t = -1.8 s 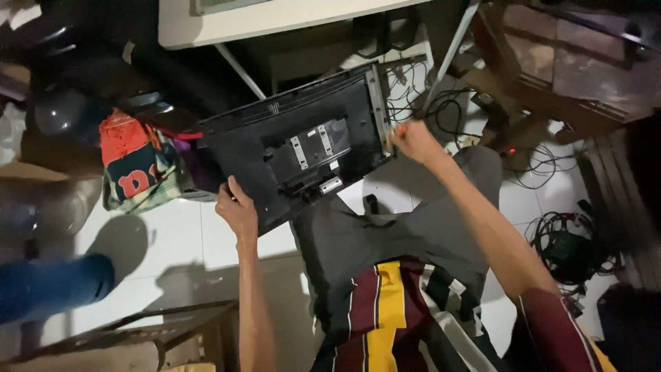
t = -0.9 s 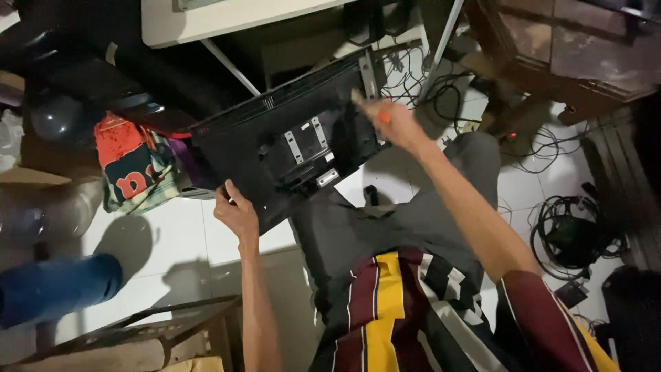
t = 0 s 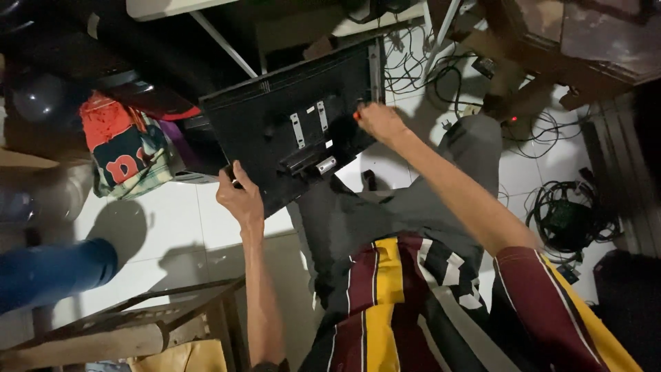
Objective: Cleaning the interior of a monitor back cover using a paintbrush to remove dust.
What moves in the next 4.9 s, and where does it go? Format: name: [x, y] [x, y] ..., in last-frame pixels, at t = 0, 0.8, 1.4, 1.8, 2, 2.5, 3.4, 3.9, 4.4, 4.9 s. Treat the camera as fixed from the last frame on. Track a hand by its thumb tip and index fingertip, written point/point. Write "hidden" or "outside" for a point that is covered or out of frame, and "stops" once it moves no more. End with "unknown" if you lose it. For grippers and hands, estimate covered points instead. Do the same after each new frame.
black plastic monitor back cover: [295, 126] [299, 132] [295, 124] [287, 127] [288, 121] [288, 123] [292, 118] [293, 120] [288, 118] [284, 119]
orange-handled paintbrush: [359, 113] [367, 71] [364, 89] [360, 139] [365, 119] [371, 129] [371, 119] [379, 125] [385, 117] [390, 116]
left hand: [233, 162]/[239, 168] [238, 156]/[241, 170] [238, 150]/[241, 168] [227, 154]/[234, 164] [225, 151]/[234, 165] [224, 155]/[234, 167] [233, 161]/[240, 168] [229, 164]/[238, 170] [225, 168]/[233, 172] [223, 170]/[233, 174]
right hand: [360, 118]/[365, 113] [361, 81]/[366, 76] [358, 97]/[363, 92] [358, 141]/[363, 138] [361, 122]/[365, 119] [367, 135]/[371, 132] [367, 121]/[372, 128] [381, 124]/[379, 129] [382, 127]/[390, 131] [390, 121]/[396, 121]

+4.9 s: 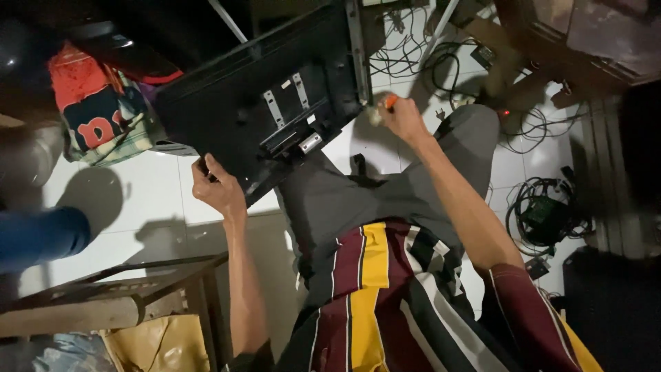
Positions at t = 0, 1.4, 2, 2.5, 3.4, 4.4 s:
black plastic monitor back cover: [272, 103] [272, 104] [281, 105] [286, 107] [283, 107] [277, 105]
orange-handled paintbrush: [382, 107] [387, 112] [352, 119] [354, 114] [358, 105] [366, 101]
left hand: [203, 155]/[214, 159] [201, 159]/[213, 162] [214, 156]/[224, 162] [219, 153]/[228, 160] [210, 160]/[222, 163] [207, 161]/[220, 163]
right hand: [382, 112]/[388, 113] [383, 112]/[381, 111] [349, 125]/[347, 123] [348, 122]/[356, 123] [352, 111]/[366, 115] [363, 108]/[373, 111]

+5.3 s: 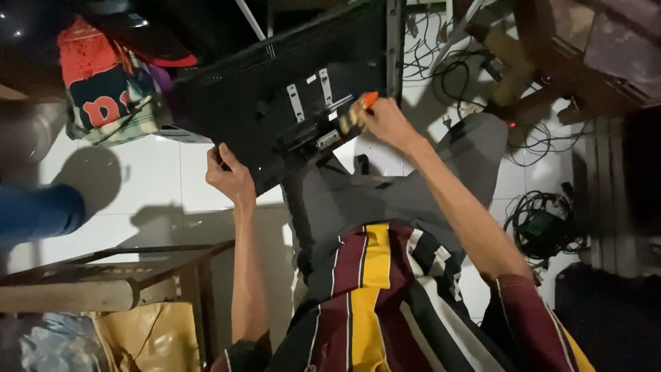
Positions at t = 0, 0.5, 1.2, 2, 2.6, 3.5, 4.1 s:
orange-handled paintbrush: [359, 109] [364, 113] [361, 107] [356, 109] [363, 112] [338, 123] [382, 94]
right hand: [353, 117]/[362, 122] [354, 119]/[368, 121] [355, 111]/[368, 119] [346, 118]/[365, 125] [358, 122]/[374, 128] [338, 123]/[351, 125] [377, 92]/[387, 98]

